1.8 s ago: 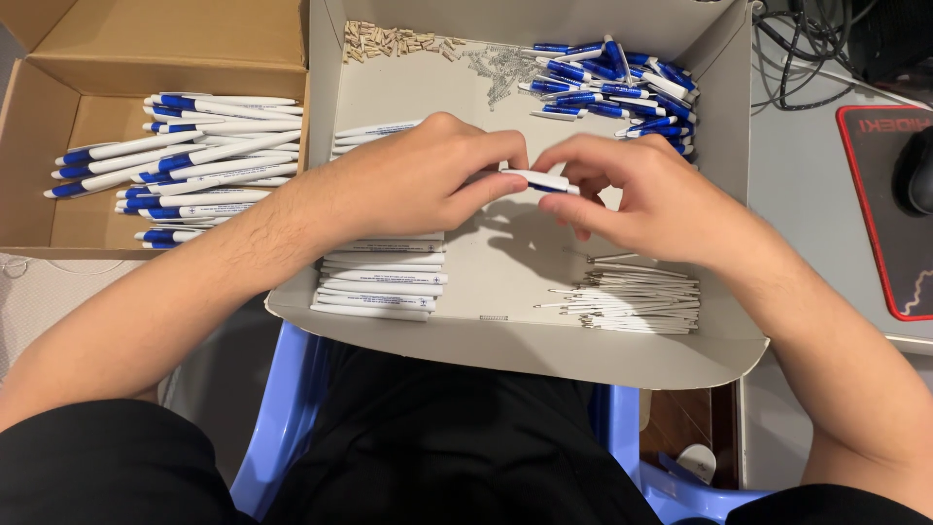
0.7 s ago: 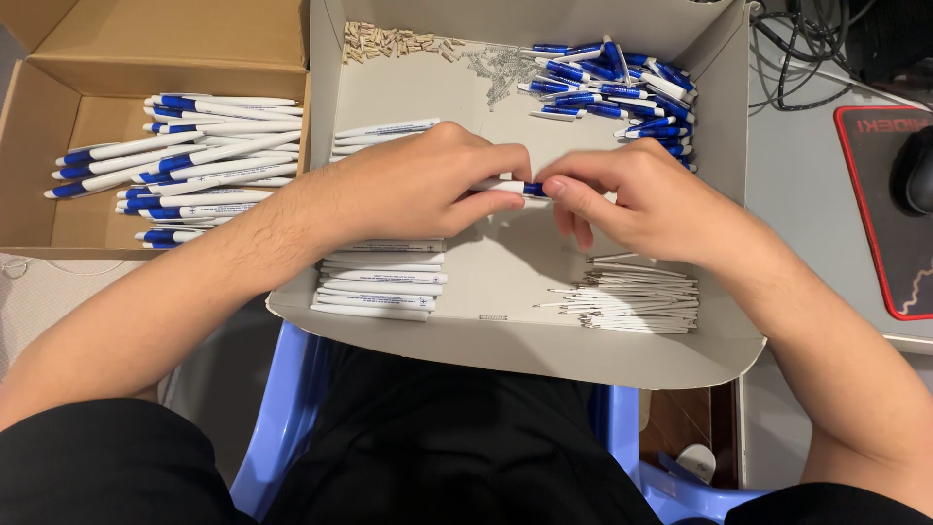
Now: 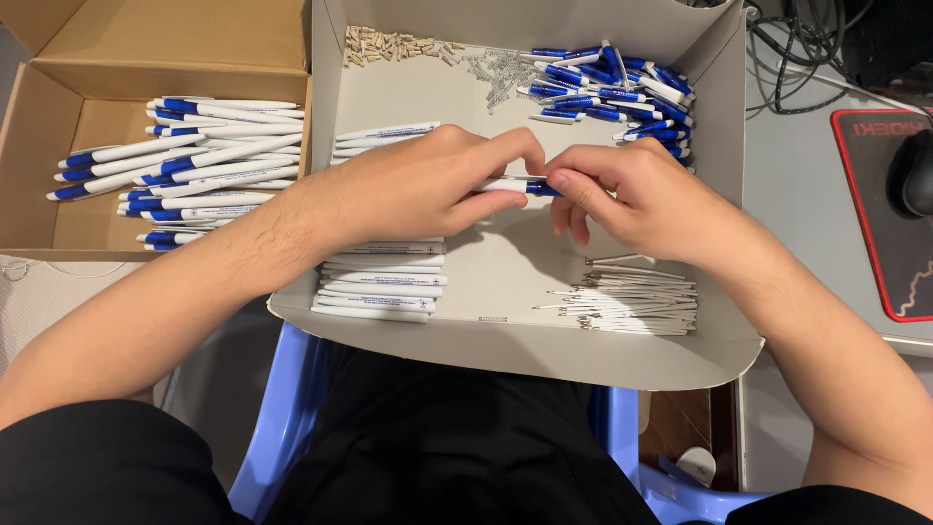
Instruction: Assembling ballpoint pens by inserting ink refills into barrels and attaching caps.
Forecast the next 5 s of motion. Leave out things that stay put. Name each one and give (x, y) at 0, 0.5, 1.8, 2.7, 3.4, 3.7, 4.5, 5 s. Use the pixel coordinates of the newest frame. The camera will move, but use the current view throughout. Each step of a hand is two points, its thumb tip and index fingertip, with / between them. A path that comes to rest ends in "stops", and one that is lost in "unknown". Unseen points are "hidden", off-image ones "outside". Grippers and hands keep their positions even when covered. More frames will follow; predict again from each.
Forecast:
left hand: (515, 199)/(526, 180) (515, 188)/(509, 182) (524, 198)/(525, 188) (520, 199)/(525, 188) (524, 200)/(530, 193) (517, 190)/(512, 200) (520, 189)/(511, 201) (510, 207)/(524, 184)
right hand: (553, 176)/(554, 217) (545, 186)/(536, 192) (553, 176)/(565, 229) (557, 173)/(561, 228) (554, 172)/(574, 228) (546, 198)/(552, 192) (556, 192)/(554, 193) (559, 172)/(573, 229)

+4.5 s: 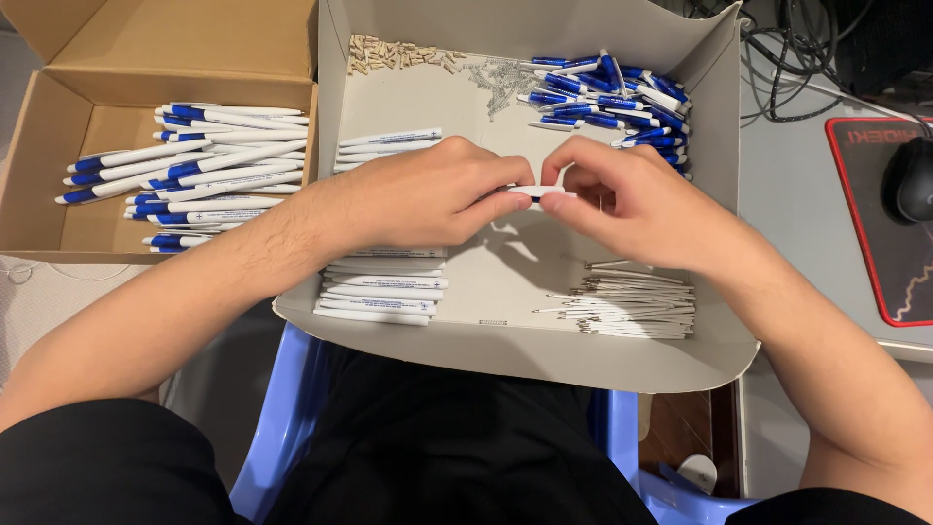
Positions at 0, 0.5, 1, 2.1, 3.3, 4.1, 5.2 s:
white pen with blue cap: (507, 191) (496, 192) (512, 190) (505, 185) (284, 55) (123, 110) (143, 135)
left hand: (521, 193)/(512, 206) (511, 211)/(524, 189) (526, 189)/(510, 212) (523, 203)/(522, 200) outside (66, 97)/(68, 115) (102, 124)/(71, 88)
right hand: (555, 197)/(553, 198) (558, 177)/(572, 233) (552, 191)/(549, 207) (559, 174)/(566, 217) (560, 232)/(589, 255) (593, 268)/(599, 277) (587, 254)/(595, 263)

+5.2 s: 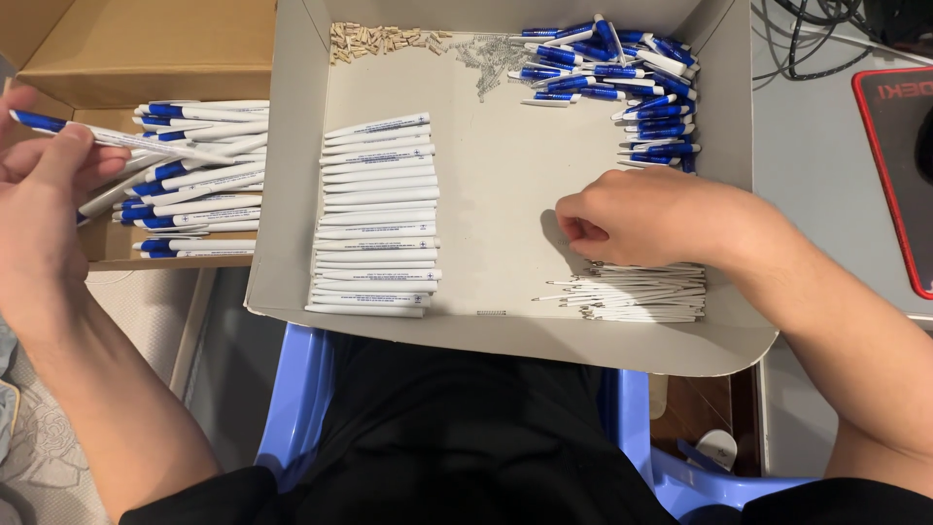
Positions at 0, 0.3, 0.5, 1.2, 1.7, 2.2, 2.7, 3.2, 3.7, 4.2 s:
white pen with blue cap: (124, 141) (140, 148) (160, 162) hidden hidden hidden hidden hidden hidden hidden
thin white ink refill: hidden hidden hidden hidden hidden hidden (580, 285) (517, 201) (518, 187) (538, 176)
left hand: (79, 134)/(45, 98) (116, 142)/(79, 123) (130, 158)/(94, 144) (338, 69)/(338, 63) (511, 233)/(507, 227) (547, 277)/(537, 262) (536, 252)/(525, 249) (484, 197)/(479, 190) (491, 177)/(491, 169) (528, 185)/(503, 173)
right hand: (587, 242)/(596, 251) (559, 289)/(583, 280) (562, 284)/(574, 281) (575, 229)/(581, 239) (581, 271)/(583, 269) (583, 240)/(593, 229) (575, 202)/(567, 208) (544, 192)/(533, 202) (537, 191)/(530, 206) (538, 172)/(532, 188)

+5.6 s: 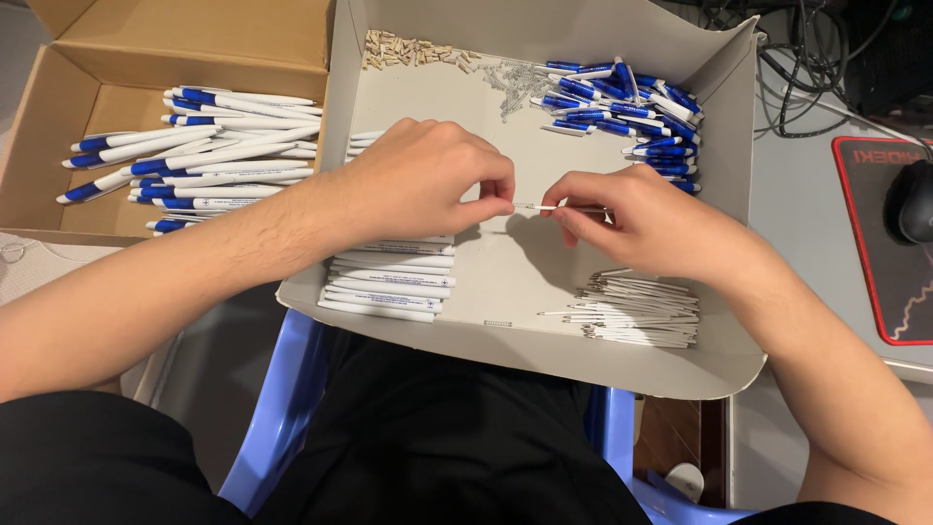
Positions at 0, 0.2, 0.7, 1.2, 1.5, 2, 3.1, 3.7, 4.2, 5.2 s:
thin white ink refill: (566, 209) (570, 206) (573, 210) (587, 209) (590, 204) (595, 204) (616, 203) (612, 205) (616, 205) (592, 213)
small metal spring: (520, 207) (523, 205) (529, 210) (543, 209) (547, 202) (555, 208) (583, 211) (578, 211) (580, 207) hidden
white pen barrel: (399, 132) (399, 132) (399, 132) (399, 132) (399, 132) (402, 130) (483, 202) (493, 214) stops
left hand: (506, 203)/(492, 212) (503, 201)/(490, 211) (503, 206)/(498, 211) (505, 134)/(486, 137) (398, 103)/(397, 117) (402, 112)/(412, 129) (479, 214)/(488, 206) (489, 222)/(502, 216) (491, 224)/(508, 219) (493, 223)/(510, 219)
right hand: (562, 213)/(547, 223) (564, 213)/(548, 224) (565, 215)/(547, 224) (560, 212)/(560, 219) (566, 211)/(566, 209) (581, 217)/(582, 209) (619, 213)/(605, 206) (616, 214)/(601, 210) (616, 212)/(586, 203) (565, 220)/(554, 204)

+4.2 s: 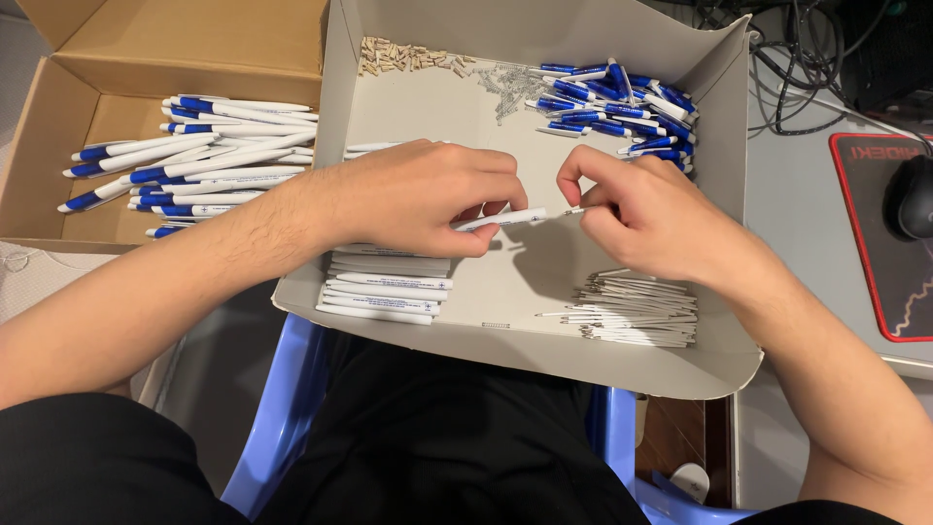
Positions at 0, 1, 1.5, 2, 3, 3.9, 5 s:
thin white ink refill: (609, 207) (586, 216) (555, 183) hidden hidden hidden hidden
white pen barrel: (493, 219) (492, 219) (496, 207) (508, 179) (507, 189) (553, 156) (548, 169)
blue pen cap with white clip: hidden hidden hidden hidden (595, 194) (554, 203) (551, 203)
left hand: (485, 228)/(503, 223) (488, 227)/(505, 223) (490, 213)/(499, 207) (491, 197)/(535, 154) (498, 196)/(539, 164) (504, 45)/(471, 29) (363, 47)/(360, 51)
right hand: (610, 214)/(580, 205) (559, 223)/(548, 207) (573, 186)/(551, 173) (617, 161)/(593, 159) (605, 213)/(597, 193) (552, 223)/(548, 208) (559, 219)/(545, 199)

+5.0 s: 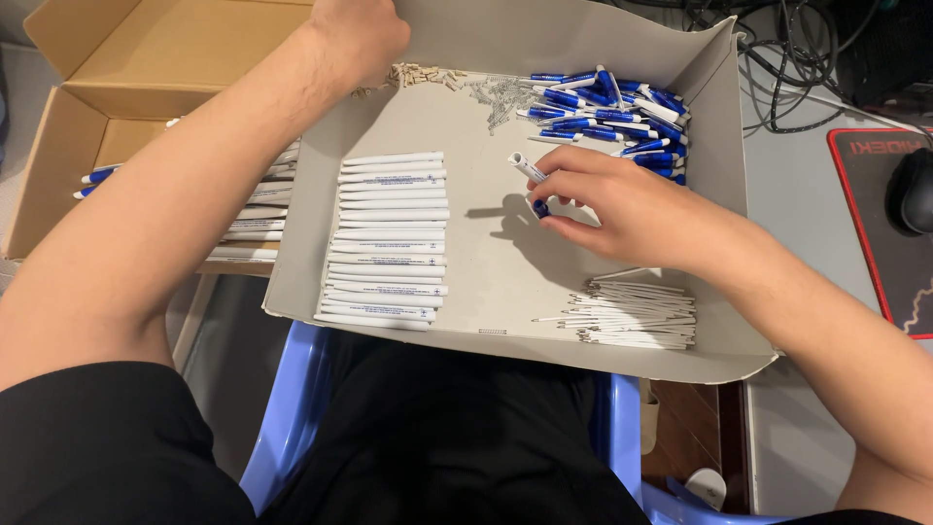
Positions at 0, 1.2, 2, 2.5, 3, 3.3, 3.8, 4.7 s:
white pen barrel: (536, 175) (537, 172) (547, 142) (543, 145) (542, 143) (541, 138) (520, 116) (479, 202)
blue pen cap with white clip: (541, 209) (541, 207) (545, 190) (542, 200) (545, 195) (544, 192) (553, 186) (549, 199)
small beige plastic insert: hidden hidden (529, 123) (546, 187) (544, 186) (544, 183) (555, 179) hidden
left hand: (358, 63)/(356, 67) (385, 42)/(374, 46) (522, 129)/(516, 127) (541, 186)/(535, 192) (535, 191)/(538, 195) (541, 159)/(525, 121) (521, 107)/(532, 109) (498, 215)/(495, 209)
right hand: (549, 224)/(535, 205) (549, 224)/(537, 204) (539, 212)/(549, 183) (534, 221)/(550, 196) (536, 214)/(543, 190) (538, 212)/(552, 186) (546, 201)/(560, 185) (545, 215)/(549, 199)

